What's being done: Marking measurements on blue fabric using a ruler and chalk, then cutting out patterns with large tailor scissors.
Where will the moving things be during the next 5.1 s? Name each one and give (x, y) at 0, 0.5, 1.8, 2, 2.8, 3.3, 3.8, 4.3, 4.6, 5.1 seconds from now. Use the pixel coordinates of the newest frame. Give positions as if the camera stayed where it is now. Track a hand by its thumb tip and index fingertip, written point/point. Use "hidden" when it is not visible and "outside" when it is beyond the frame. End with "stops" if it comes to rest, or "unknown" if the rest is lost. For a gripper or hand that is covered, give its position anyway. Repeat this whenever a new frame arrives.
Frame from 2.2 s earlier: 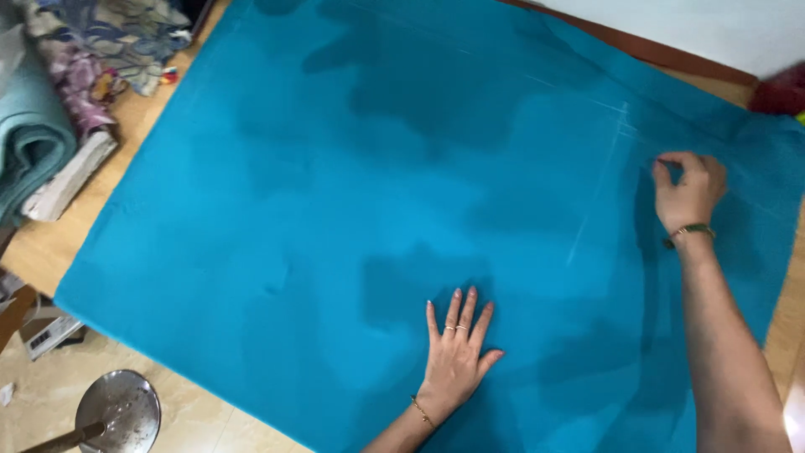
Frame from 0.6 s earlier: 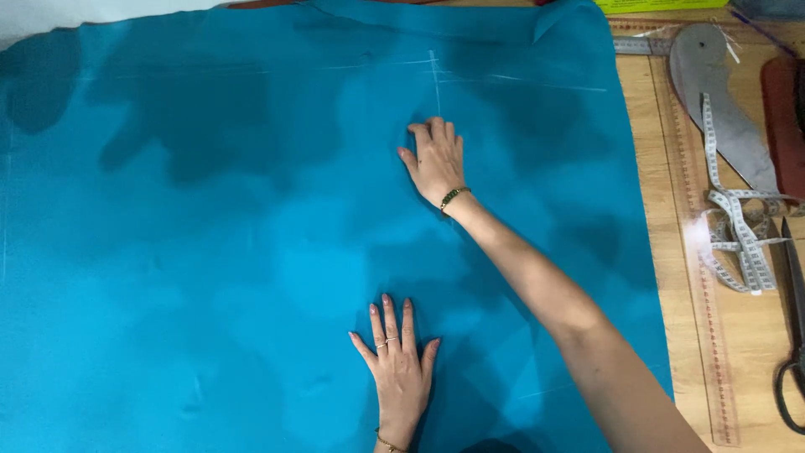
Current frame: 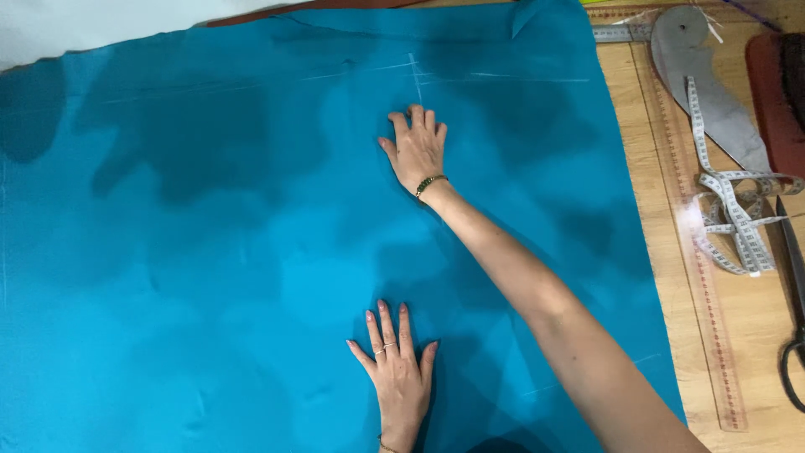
left hand: (435, 341)/(401, 307) (439, 342)/(406, 306) (463, 401)/(433, 358) (472, 423)/(438, 380) outside outside outside outside (292, 437)/(243, 413) (258, 427)/(231, 399)
right hand: (381, 140)/(391, 116) (355, 129)/(360, 92) (606, 257)/(621, 216) (634, 284)/(646, 244) (568, 362)/(558, 319) (553, 296)/(555, 253) (513, 318)/(503, 275) (447, 322)/(436, 277) (431, 337)/(427, 293) (346, 377)/(350, 327)

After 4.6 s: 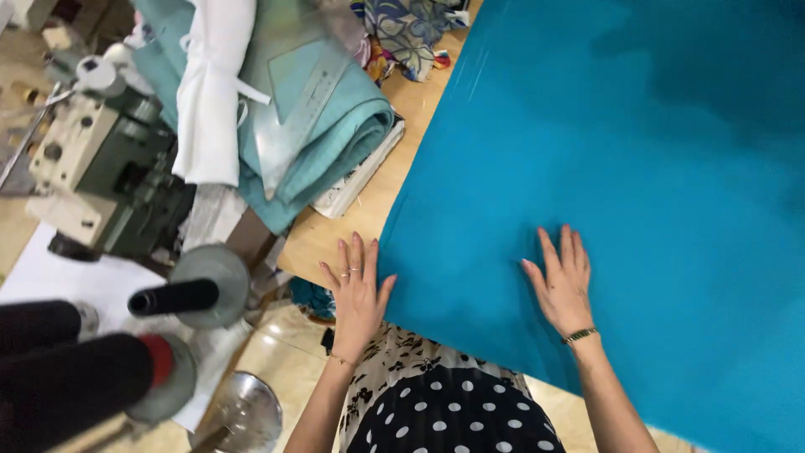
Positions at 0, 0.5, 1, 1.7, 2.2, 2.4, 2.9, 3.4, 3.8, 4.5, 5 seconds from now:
left hand: (394, 275)/(372, 240) (371, 257)/(363, 228) (368, 256)/(358, 228) (364, 255)/(356, 229) (365, 257)/(359, 231) (366, 259)/(360, 233) (445, 335)/(461, 308) outside outside outside outside
right hand: (526, 264)/(543, 231) (450, 257)/(472, 224) (423, 248)/(439, 218) (416, 213)/(430, 185) (447, 205)/(467, 179) (456, 227)/(478, 200) (545, 367)/(577, 354) outside outside outside outside

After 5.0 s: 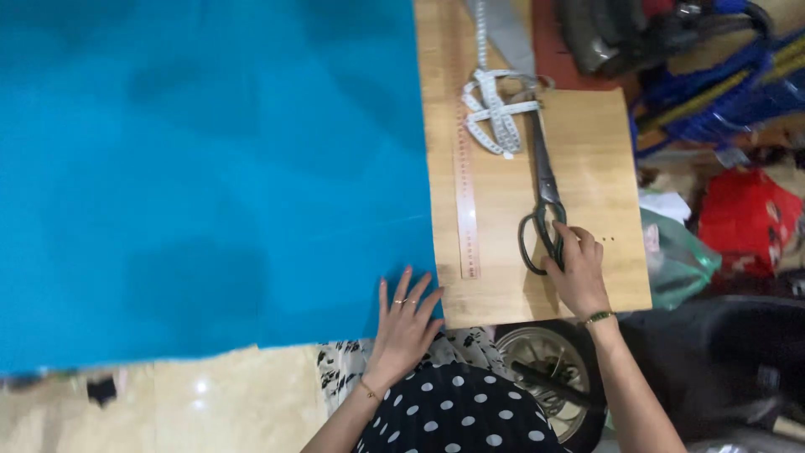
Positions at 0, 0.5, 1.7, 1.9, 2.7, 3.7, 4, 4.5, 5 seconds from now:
large tailor scissors: (547, 191) (563, 184) (475, 270) (464, 269) (452, 253) (434, 255) (436, 252) (415, 259) (394, 263)
left hand: (441, 320)/(440, 291) (448, 317)/(441, 291) (365, 311)/(356, 304) (367, 313)/(359, 306) (380, 308)/(370, 301) (381, 303)/(375, 298) stops
right hand: (546, 263)/(557, 224) (573, 242)/(587, 212) (526, 252)/(527, 277) (511, 247)/(513, 276) (503, 251)/(470, 236) (472, 253)/(453, 237) (474, 252)/(454, 237) (447, 252)/(432, 240) (428, 255)/(413, 246)

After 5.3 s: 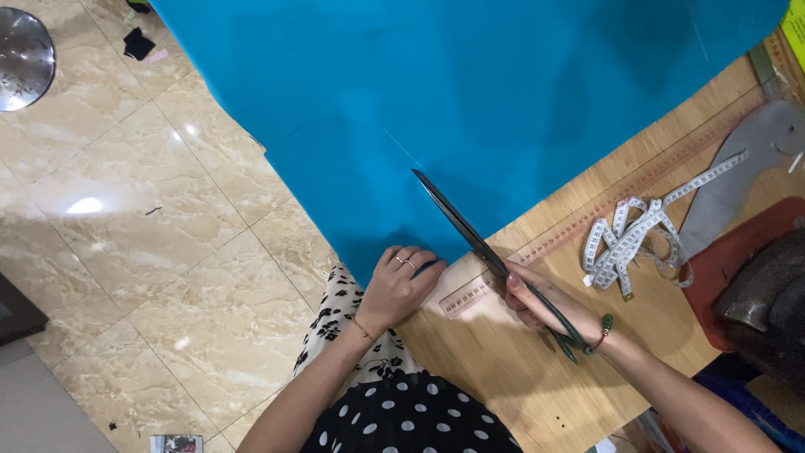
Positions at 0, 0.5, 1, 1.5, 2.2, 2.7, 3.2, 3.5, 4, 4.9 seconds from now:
large tailor scissors: (491, 258) (480, 244) (474, 229) (476, 222) (473, 207) (475, 200) (480, 197) (516, 222) (523, 305) (436, 295)
left hand: (437, 272)/(441, 264) (439, 277)/(443, 267) (438, 280)/(446, 267) (441, 284)/(445, 273) (440, 289)/(445, 277) (440, 290)/(445, 279) (449, 288)/(445, 275) (456, 288)/(455, 267) (406, 296)/(405, 288) (375, 275)/(384, 264)
right hand: (510, 278)/(486, 275) (495, 263)/(479, 246) (491, 249)/(484, 227) (491, 241)/(478, 220) (485, 225)/(476, 205) (487, 216)/(472, 192) (484, 216)/(482, 196) (542, 242)/(525, 217) (567, 337)/(531, 367) (445, 323)/(429, 292)

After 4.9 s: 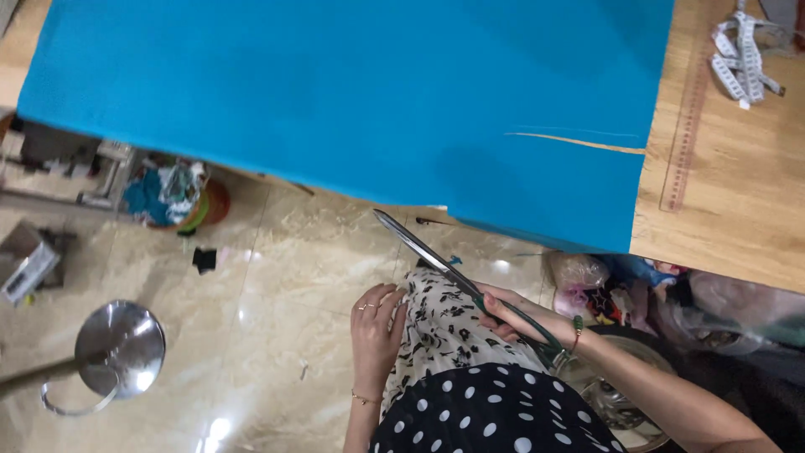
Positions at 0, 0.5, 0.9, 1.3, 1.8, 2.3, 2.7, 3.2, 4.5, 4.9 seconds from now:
large tailor scissors: (463, 282) (441, 248) (428, 251) (414, 285) (422, 294) (422, 298) (423, 293) (424, 281) (425, 268) (426, 262)
large blue fabric: (358, 88) (358, 88) (358, 88) (358, 88) (358, 88) (358, 88) outside outside outside outside
left hand: (404, 305)/(402, 292) (407, 236)/(410, 220) (404, 208)/(410, 196) (405, 192)/(417, 182) (409, 188)/(414, 182) stops
right hand: (483, 300)/(459, 282) (455, 273)/(441, 250) (433, 276)/(424, 258) (415, 314)/(408, 288) (422, 318)/(416, 298) (429, 321)/(414, 303) (429, 314)/(408, 304) (420, 301)/(424, 287) (420, 285)/(422, 275) (419, 280)/(425, 272)

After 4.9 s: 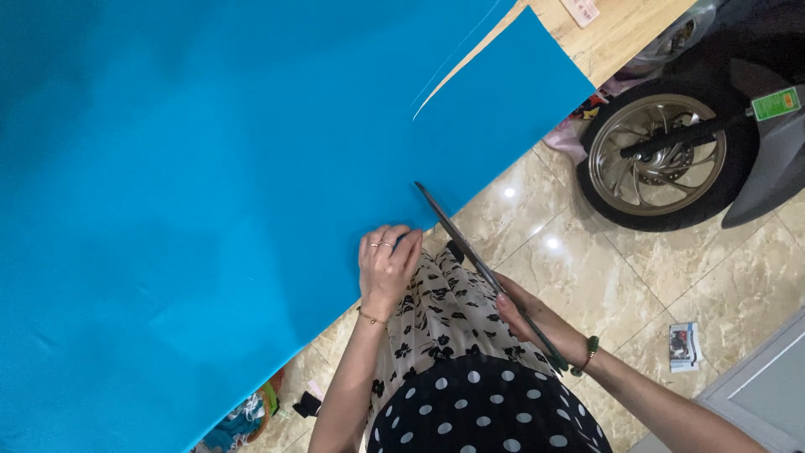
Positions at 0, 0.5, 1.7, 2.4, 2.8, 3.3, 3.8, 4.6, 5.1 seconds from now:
large tailor scissors: (485, 273) (478, 276) (473, 271) (469, 270) (468, 272) (464, 268) (462, 268) (453, 264) (448, 260)
large blue fabric: (214, 176) (215, 165) (232, 156) (237, 146) (243, 140) (257, 130) (266, 127) (274, 131) (277, 130)
right hand: (497, 298)/(491, 276) (494, 297)/(471, 282) (486, 294)/(469, 279) (480, 299)/(470, 280) (474, 297)/(465, 278) (467, 294)/(459, 274) (467, 288)/(450, 271) (453, 287)/(434, 273) (445, 282)/(429, 267)

